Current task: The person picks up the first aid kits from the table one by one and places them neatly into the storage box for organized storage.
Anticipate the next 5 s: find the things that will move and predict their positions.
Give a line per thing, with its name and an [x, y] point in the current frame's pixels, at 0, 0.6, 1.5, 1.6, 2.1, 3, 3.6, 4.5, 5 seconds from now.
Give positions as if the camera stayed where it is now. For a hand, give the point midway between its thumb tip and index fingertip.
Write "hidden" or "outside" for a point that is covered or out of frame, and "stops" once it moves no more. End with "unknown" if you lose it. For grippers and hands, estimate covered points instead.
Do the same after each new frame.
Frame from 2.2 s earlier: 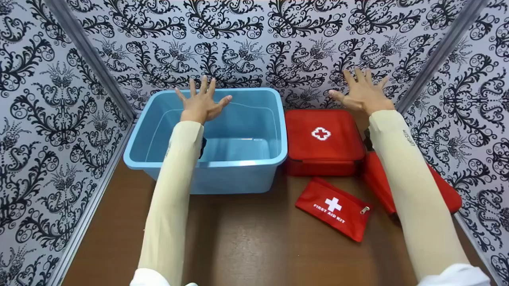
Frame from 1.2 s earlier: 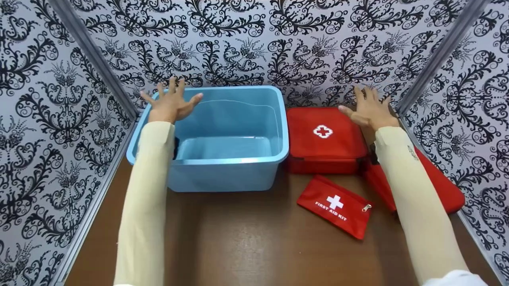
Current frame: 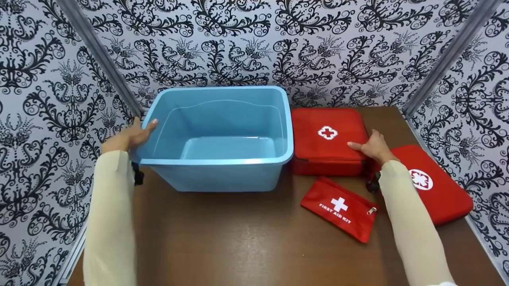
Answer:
right hand: [363, 138] [363, 139] [357, 148] [356, 148] [357, 152] [347, 149] [344, 149] [347, 145] [352, 141]

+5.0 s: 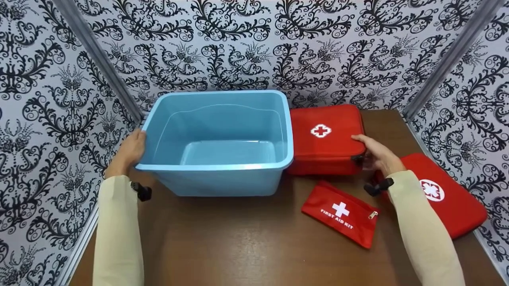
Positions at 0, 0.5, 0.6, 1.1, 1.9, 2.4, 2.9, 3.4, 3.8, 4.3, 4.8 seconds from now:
thick red first aid bag with cross emblem: [322, 138] [323, 138] [324, 137] [328, 133] [343, 109] [353, 92] [349, 83] [322, 83] [298, 85] [271, 97] [246, 106]
right hand: [353, 145] [358, 144] [360, 144] [368, 138] [390, 118] [403, 104] [397, 99] [366, 104] [342, 105] [314, 111] [291, 114]

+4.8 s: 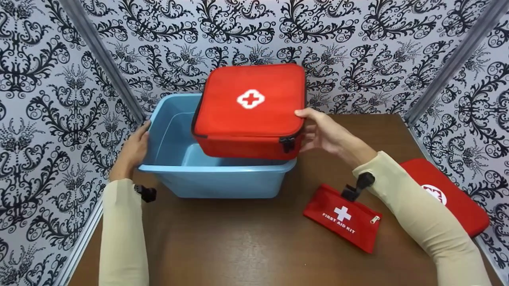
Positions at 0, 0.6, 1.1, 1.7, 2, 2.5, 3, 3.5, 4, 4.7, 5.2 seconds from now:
thick red first aid bag with cross emblem: [251, 108] [237, 115] [224, 123] [214, 127] [214, 130] [212, 133] [208, 136] [207, 139] [208, 140] [208, 142] [208, 144]
right hand: [295, 117] [278, 116] [259, 121] [242, 121] [239, 122] [231, 126] [224, 129] [222, 135] [226, 134] [233, 139] [233, 144]

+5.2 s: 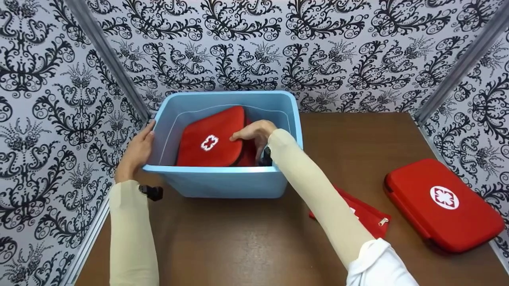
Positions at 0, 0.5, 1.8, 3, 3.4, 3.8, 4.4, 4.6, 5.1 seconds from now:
right hand: [238, 143] [244, 148] [242, 142] [274, 103] [306, 107] [355, 128] [398, 152] [415, 161] unknown

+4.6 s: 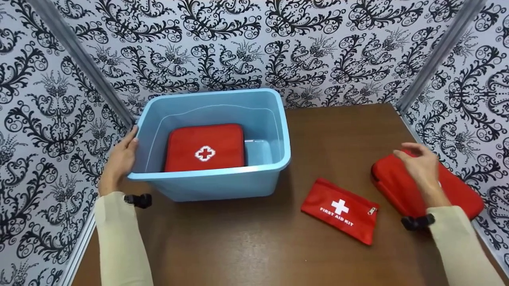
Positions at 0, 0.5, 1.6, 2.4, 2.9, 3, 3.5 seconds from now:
flat red first aid case with round emblem: [426, 187] [426, 187] [427, 187] [427, 187] [427, 185] [426, 183] [427, 176]

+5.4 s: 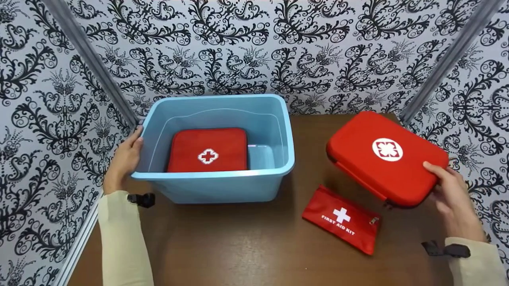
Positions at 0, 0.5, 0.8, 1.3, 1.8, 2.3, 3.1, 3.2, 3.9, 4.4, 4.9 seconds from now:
flat red first aid case with round emblem: hidden hidden hidden [345, 141] [323, 135] [296, 139] [263, 129] [258, 128] [230, 123] [217, 127] [206, 135]

